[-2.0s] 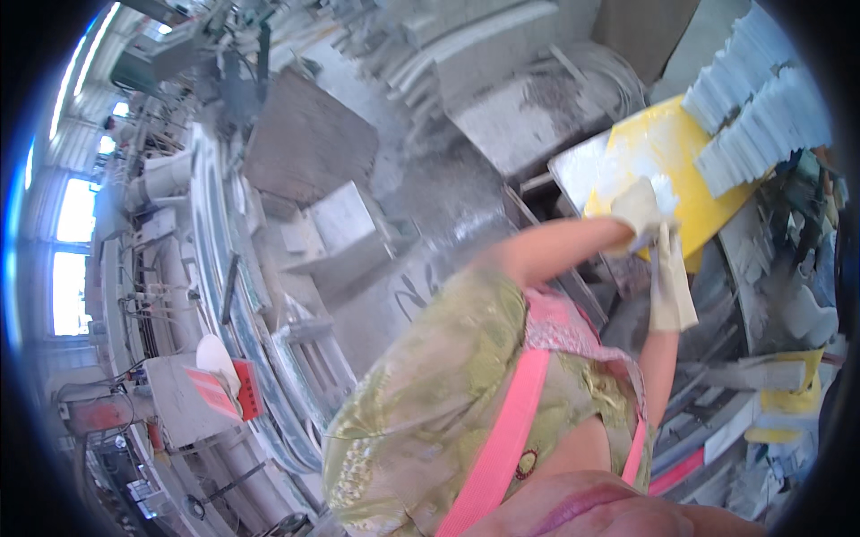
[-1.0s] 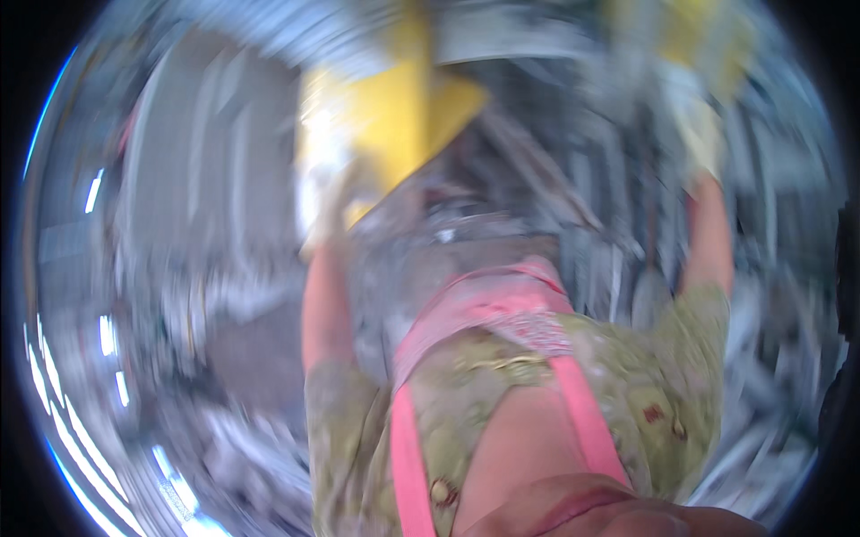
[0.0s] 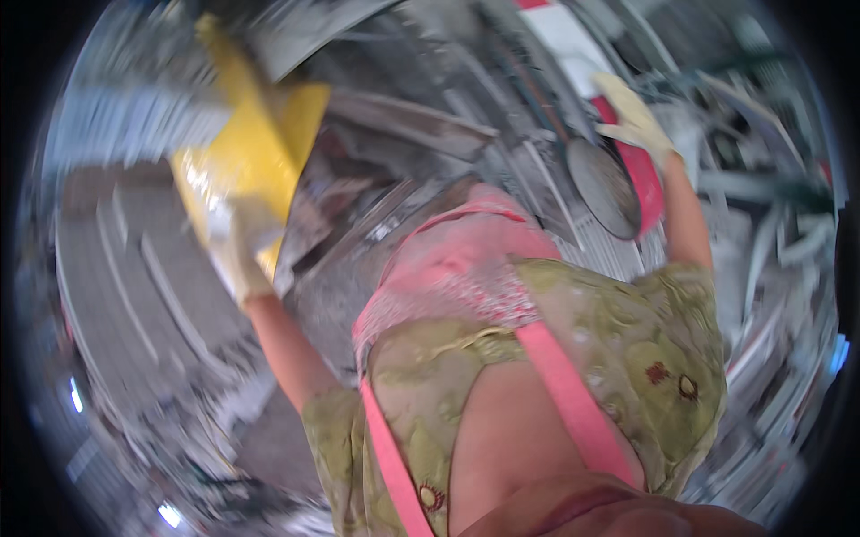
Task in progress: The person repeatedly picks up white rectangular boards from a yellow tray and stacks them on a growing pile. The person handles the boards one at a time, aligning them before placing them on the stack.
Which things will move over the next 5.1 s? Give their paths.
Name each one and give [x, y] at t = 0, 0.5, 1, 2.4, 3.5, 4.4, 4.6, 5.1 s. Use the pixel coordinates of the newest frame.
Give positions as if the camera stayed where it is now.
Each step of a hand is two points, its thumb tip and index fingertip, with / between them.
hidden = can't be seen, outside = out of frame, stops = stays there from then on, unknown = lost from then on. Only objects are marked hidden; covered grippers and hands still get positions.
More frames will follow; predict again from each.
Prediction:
stack of white marble tiles: [245, 223] [243, 223] [243, 226] [248, 204] [244, 224] [243, 218] [233, 241] [209, 339]
white marble tile pair: [580, 64] [569, 47] [545, 30] [275, 201] hidden hidden hidden hidden
left hand: [242, 199]/[232, 196] [234, 210]/[222, 216] [235, 215]/[220, 221] [253, 194]/[229, 220] [248, 222]/[237, 262] [252, 226]/[234, 240] [241, 243]/[230, 244] [205, 352]/[206, 334]
right hand: [602, 118]/[596, 73] [587, 76]/[583, 42] [563, 51]/[545, 11] [280, 237]/[278, 187] [224, 188]/[224, 191] [231, 176]/[234, 180] [206, 226]/[211, 209] [190, 328]/[179, 314]

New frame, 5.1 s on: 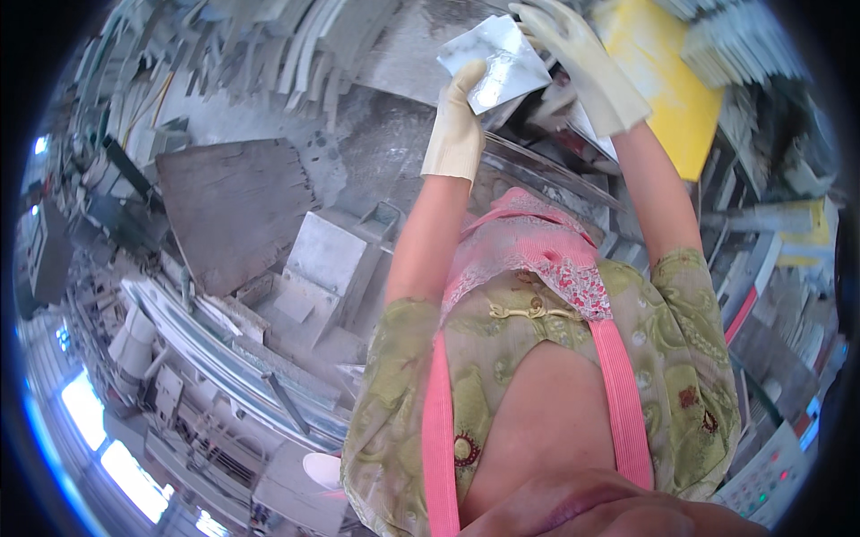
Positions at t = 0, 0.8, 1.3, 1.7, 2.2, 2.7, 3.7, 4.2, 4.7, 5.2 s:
stack of white marble tiles: [494, 64] [319, 40] [280, 12] [285, 16] [286, 13] [281, 9] [301, 15] [301, 13] [291, 14] [291, 16]
left hand: [482, 62]/[481, 53] [296, 33]/[301, 37] [265, 6]/[274, 10] [265, 10]/[279, 18] [272, 9]/[286, 33] [267, 2]/[277, 23] [287, 47]/[289, 44] [293, 44]/[294, 43] [287, 34]/[300, 35] [297, 40]/[305, 44]
right hand: [518, 36]/[510, 8] outside [378, 3]/[381, 13] [351, 7]/[357, 17] [297, 11]/outside outside [307, 5]/outside [307, 2]/outside [302, 7]/outside [295, 1]/[303, 0]

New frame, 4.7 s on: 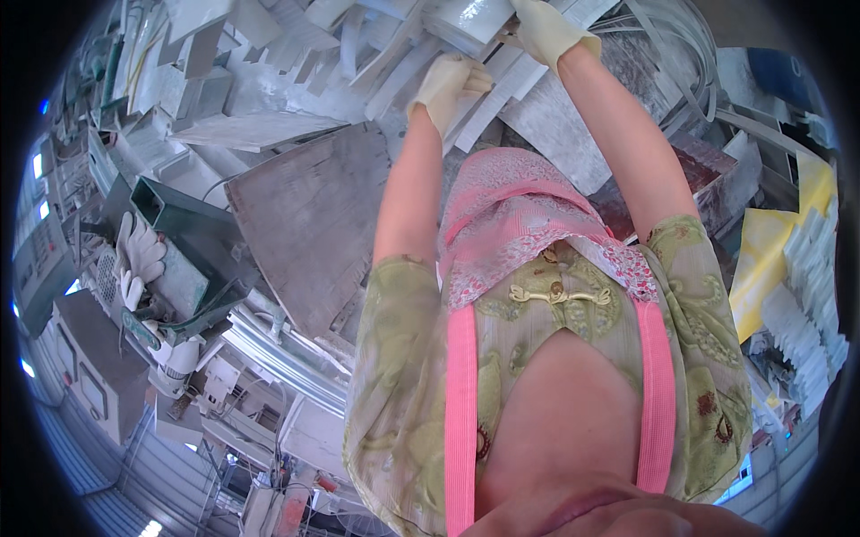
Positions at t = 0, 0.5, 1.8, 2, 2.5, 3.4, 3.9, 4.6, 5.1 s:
left hand: [468, 65]/[481, 71] [469, 67]/[474, 73] [470, 70]/[478, 79] [475, 70]/[484, 78] [465, 75]/[471, 87] [605, 300]/[594, 294] [626, 387]/[616, 379] [680, 399]/[674, 396] [687, 403]/[682, 399]
right hand: [497, 26]/[505, 3] [493, 15]/[496, 10] [488, 8]/outside [503, 7]/outside [618, 50]/[615, 21] [537, 337]/[536, 334] [585, 384]/[584, 377] [673, 411]/[687, 414] [681, 406]/[696, 406]

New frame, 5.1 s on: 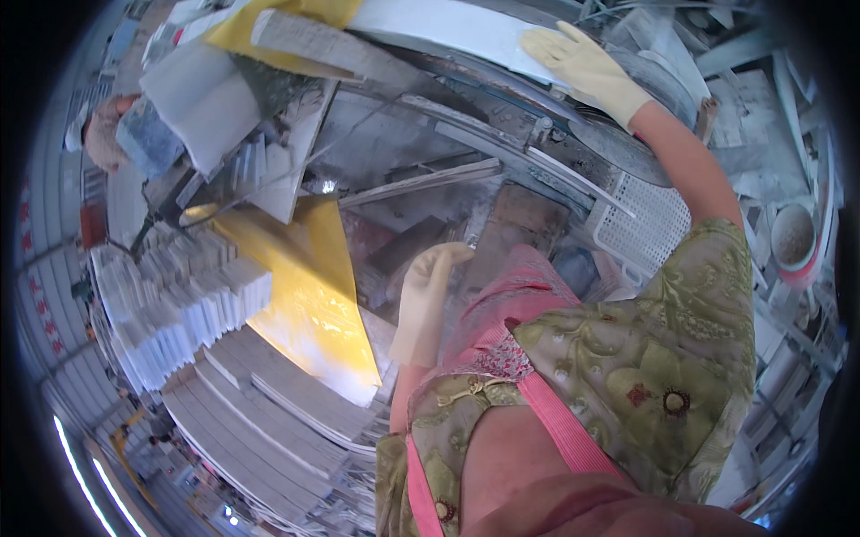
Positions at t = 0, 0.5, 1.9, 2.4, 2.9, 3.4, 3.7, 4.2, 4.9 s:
stack of white marble tiles: [554, 59] [564, 56] [331, 352] [334, 354] [338, 349] [327, 346] [322, 341] [333, 345] [335, 359]
white marble tile pair: hidden hidden [498, 28] [470, 24] [457, 13] [317, 271] [323, 333] hidden hidden
left hand: [449, 252]/[461, 249] [426, 299]/[438, 293] [324, 348]/[313, 346] [326, 351]/[316, 350] [329, 347]/[321, 346] [319, 338]/[335, 336] [313, 341]/[336, 333] [328, 344]/[318, 342] [326, 356]/[316, 360]
right hand: [559, 73]/[525, 41] [545, 61]/[530, 34] [518, 47]/[485, 21] [488, 44]/[449, 17] [474, 25]/[459, 9] [314, 266]/[314, 261] [332, 354]/[323, 328] [364, 225]/[354, 210] [380, 27]/outside

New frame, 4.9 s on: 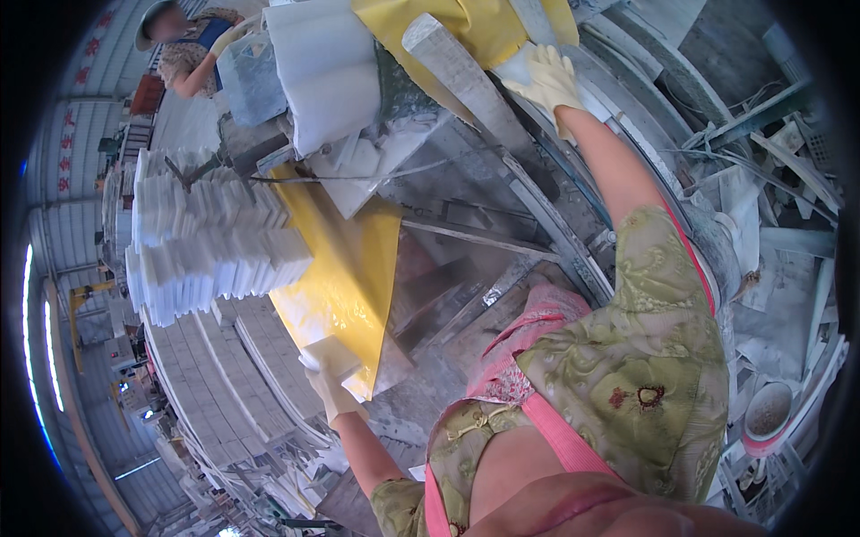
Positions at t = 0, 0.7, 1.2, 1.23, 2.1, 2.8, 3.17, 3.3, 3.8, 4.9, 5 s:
stack of white marble tiles: [329, 358] [326, 351] [328, 347] [328, 348] [324, 339] [326, 347] [330, 329] [327, 327] [344, 331] [348, 339] [349, 342]
white marble tile pair: [527, 70] [625, 175] [629, 166] [630, 165] [622, 120] [332, 316] hidden hidden hidden hidden hidden
left hand: [322, 354]/[311, 351] [321, 346]/[311, 344] [323, 342]/[314, 340] [323, 342]/[314, 340] [333, 338]/[325, 342] [319, 346]/[335, 350] [342, 330]/[330, 339] [346, 330]/[327, 339] [359, 350]/[317, 333] [365, 339]/[341, 348] [364, 354]/[336, 355]
right hand: [510, 82]/[531, 49] [623, 167]/[627, 127] [653, 200]/[646, 165] [654, 199]/[648, 164] [626, 140]/[625, 111] [329, 335]/[341, 315] [365, 358]/[355, 322] [359, 357]/[347, 328] [332, 312]/[326, 304] [357, 335]/[335, 341] [358, 334]/[335, 340]

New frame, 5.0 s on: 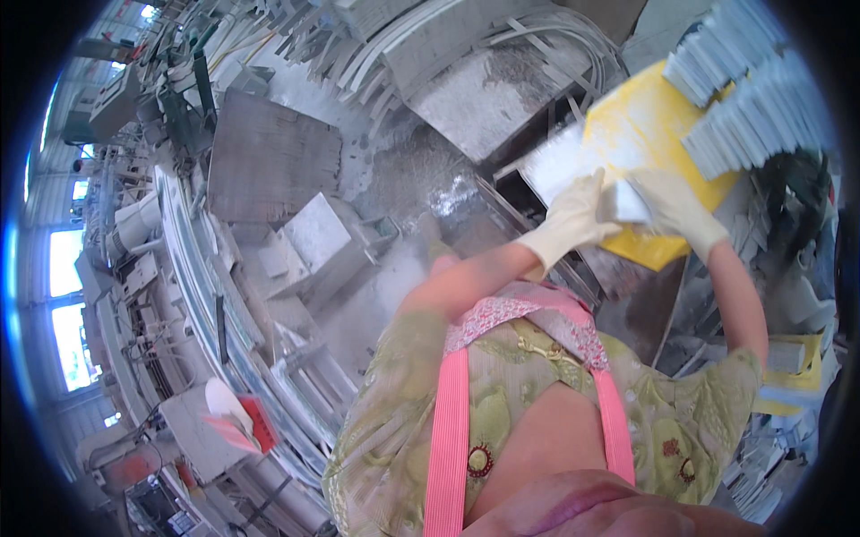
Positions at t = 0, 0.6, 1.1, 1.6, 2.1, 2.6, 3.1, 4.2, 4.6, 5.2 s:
stack of white marble tiles: [625, 203] [566, 59] outside outside outside outside outside stops
left hand: [614, 224]/[594, 167] [341, 93]/[340, 89] outside outside outside outside outside outside outside [505, 52]/[499, 36]
right hand: [635, 220]/[629, 184] [589, 90]/[613, 59] outside outside outside outside outside outside [532, 48]/[525, 53] [542, 65]/[542, 66]

